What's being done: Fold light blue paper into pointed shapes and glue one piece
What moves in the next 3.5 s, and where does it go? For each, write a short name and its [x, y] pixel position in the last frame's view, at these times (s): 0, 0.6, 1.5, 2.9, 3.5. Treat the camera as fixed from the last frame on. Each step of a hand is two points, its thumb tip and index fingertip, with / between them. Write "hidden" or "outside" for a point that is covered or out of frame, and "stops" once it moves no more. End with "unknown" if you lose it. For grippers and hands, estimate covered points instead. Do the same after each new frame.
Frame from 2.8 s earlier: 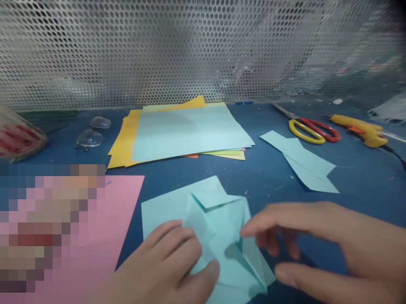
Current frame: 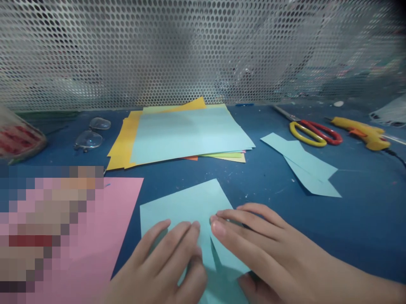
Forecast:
left hand: outside/[195, 260] [213, 297]/[202, 256] [220, 295]/[225, 242] [207, 300]/[228, 260] [221, 296]/[234, 253]
right hand: [252, 250]/[209, 231] [241, 259]/[208, 240] [248, 244]/[209, 229] [292, 266]/[238, 245] [241, 285]/[214, 241]

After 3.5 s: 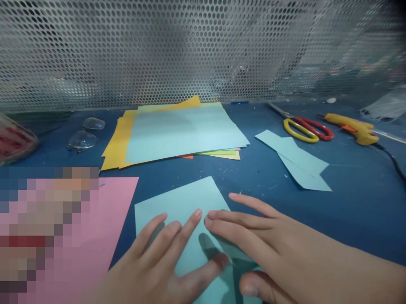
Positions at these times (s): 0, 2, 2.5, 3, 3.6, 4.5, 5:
folded light blue paper: [217, 258] [221, 255] [220, 255] [220, 255] [219, 255] [221, 251] [223, 249]
left hand: [215, 290]/[227, 248] [204, 285]/[209, 241] [183, 261]/[203, 242] [189, 268]/[205, 241] [209, 287]/[213, 234] [190, 260]/[203, 242] unknown
right hand: [233, 278]/[208, 237] [235, 226]/[214, 225] [244, 233]/[206, 222] [234, 237]/[202, 225] [241, 237]/[206, 227] [251, 251]/[216, 236] [257, 244]/[220, 231]

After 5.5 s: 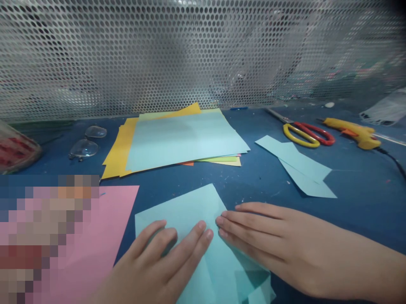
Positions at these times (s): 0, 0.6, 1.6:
right hand: [253, 255]/[218, 237] [250, 239]/[222, 238] [246, 232]/[231, 234]

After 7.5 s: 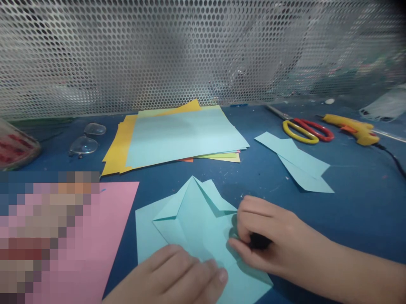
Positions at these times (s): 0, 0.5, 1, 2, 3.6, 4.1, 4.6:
folded light blue paper: [200, 232] [202, 234] [203, 234] [203, 235] [208, 240] [209, 241] [213, 241]
right hand: [237, 230]/[261, 252] [237, 229]/[252, 248] [238, 231]/[248, 248] [240, 232]/[256, 259] [229, 270]/[240, 269] [242, 289]/[232, 284] [246, 273]/[256, 271]

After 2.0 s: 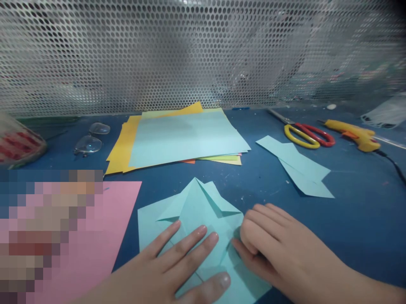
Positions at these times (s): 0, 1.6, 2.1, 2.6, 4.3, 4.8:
folded light blue paper: [203, 235] [209, 240] [209, 241] [213, 241] [210, 242] [203, 241]
right hand: [240, 232]/[255, 260] [229, 269]/[239, 269] [241, 288]/[231, 283] [245, 273]/[255, 271] [238, 263]/[241, 276] [232, 234]/[229, 236]

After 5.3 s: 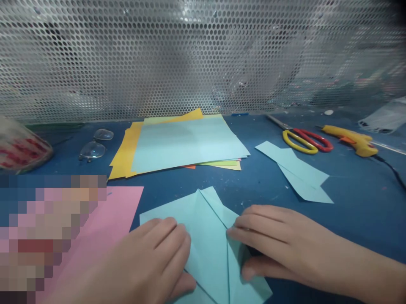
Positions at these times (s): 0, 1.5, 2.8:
folded light blue paper: [204, 241] [202, 250] [203, 249]
left hand: [201, 274]/[187, 255] [163, 249]/[206, 234] [173, 247]/[197, 239]
right hand: [243, 272]/[231, 240] [238, 227]/[210, 219] [240, 242]/[201, 213]

